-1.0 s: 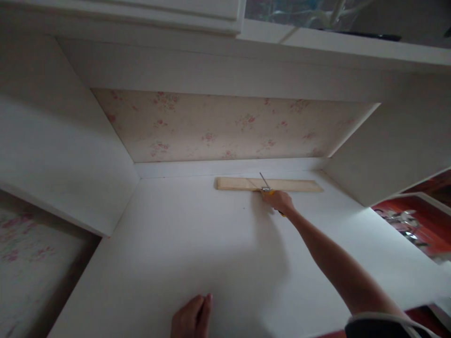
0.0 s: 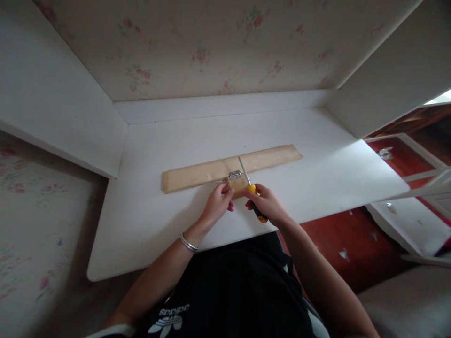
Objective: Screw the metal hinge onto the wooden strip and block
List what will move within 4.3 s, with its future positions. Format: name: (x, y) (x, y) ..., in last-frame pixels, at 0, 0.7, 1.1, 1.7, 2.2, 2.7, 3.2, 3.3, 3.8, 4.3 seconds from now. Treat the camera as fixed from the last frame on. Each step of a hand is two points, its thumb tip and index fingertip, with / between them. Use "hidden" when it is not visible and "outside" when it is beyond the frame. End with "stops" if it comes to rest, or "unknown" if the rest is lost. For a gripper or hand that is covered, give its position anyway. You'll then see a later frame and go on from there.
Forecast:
yellow and black screwdriver: (252, 190) (283, 179) (320, 144) (293, 149) (263, 144) (256, 147) (245, 151) (243, 150) (245, 146) (243, 151)
left hand: (233, 190)/(230, 184) (234, 182)/(231, 174) (236, 182)/(230, 173) (237, 184)/(234, 178) (234, 180)/(235, 185) (233, 175)/(235, 182) stops
right hand: (243, 191)/(246, 196) (292, 190)/(284, 176) (329, 144)/(333, 137) (316, 116)/(301, 129) (286, 116)/(270, 133) (266, 125)/(254, 139) (248, 132)/(243, 142) (245, 133)/(244, 136) (254, 139)/(249, 120) (247, 146)/(246, 140)

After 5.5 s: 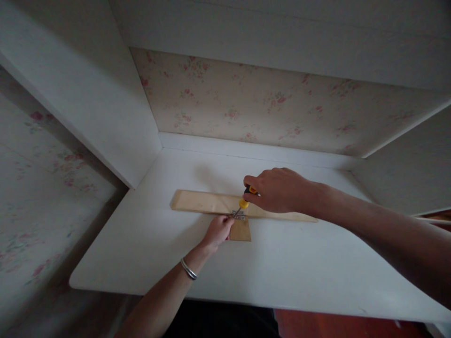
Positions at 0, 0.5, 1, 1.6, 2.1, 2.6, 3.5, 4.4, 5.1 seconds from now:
right hand: (246, 195)/(251, 189) (244, 198)/(246, 188) (248, 197)/(245, 190) (244, 194)/(245, 188) (243, 196)/(241, 187) (245, 195)/(241, 191) (244, 192)/(244, 189) (243, 192)/(243, 189) (246, 195)/(239, 192)

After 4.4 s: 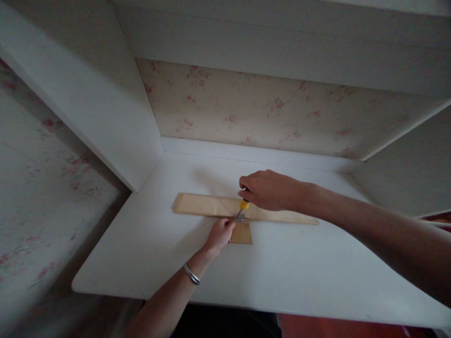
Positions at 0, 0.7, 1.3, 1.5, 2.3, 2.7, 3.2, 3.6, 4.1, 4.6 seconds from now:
right hand: (244, 195)/(244, 191) (248, 198)/(241, 195) (246, 198)/(244, 195) (245, 199)/(244, 193) (247, 202)/(239, 195) (246, 201)/(239, 193) (247, 198)/(236, 193) (246, 198)/(235, 189) (242, 193)/(244, 189) (247, 195)/(237, 183)

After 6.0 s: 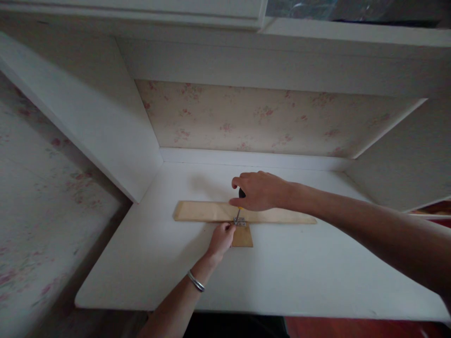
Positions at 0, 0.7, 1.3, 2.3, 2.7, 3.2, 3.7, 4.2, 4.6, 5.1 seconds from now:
yellow and black screwdriver: (240, 203) (242, 204) (243, 207) (284, 212) (285, 229) (288, 233) (290, 235) (286, 231) (295, 237) (294, 223)
small metal screw: hidden hidden hidden hidden hidden hidden hidden (191, 198) (174, 186) (175, 182)
left hand: (235, 225)/(235, 234) (235, 225)/(235, 234) (234, 226)/(235, 234) (234, 226)/(235, 227) (238, 221)/(233, 226) (237, 228)/(241, 224) (241, 223)/(240, 223) (188, 198)/(189, 198) (171, 186)/(173, 186) (171, 185)/(175, 185)
right hand: (237, 200)/(235, 189) (241, 203)/(240, 198) (257, 203)/(243, 204) (300, 219)/(297, 212) (298, 238)/(300, 230) (302, 244)/(303, 237) (304, 247)/(305, 240) (302, 240)/(304, 230) (309, 235)/(312, 223) (313, 209)/(310, 204)

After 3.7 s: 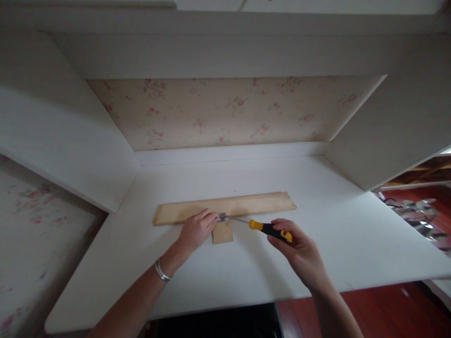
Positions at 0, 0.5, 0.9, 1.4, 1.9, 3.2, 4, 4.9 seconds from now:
yellow and black screwdriver: (259, 226) (256, 223) (263, 228) (259, 214) (233, 195) (217, 195) stops
small metal screw: hidden (165, 201) (150, 191) (150, 187) (144, 187) stops
left hand: (216, 219)/(218, 219) (163, 201)/(165, 201) (148, 192)/(151, 191) (148, 191)/(153, 190) (180, 222)/(183, 220) (216, 220)/(216, 228) stops
right hand: (272, 236)/(273, 229) (269, 230)/(272, 220) (274, 224)/(279, 212) (275, 198)/(273, 193) (245, 170)/(241, 182) (208, 177)/(218, 184) (217, 194)/(220, 183) (219, 188)/(224, 183)

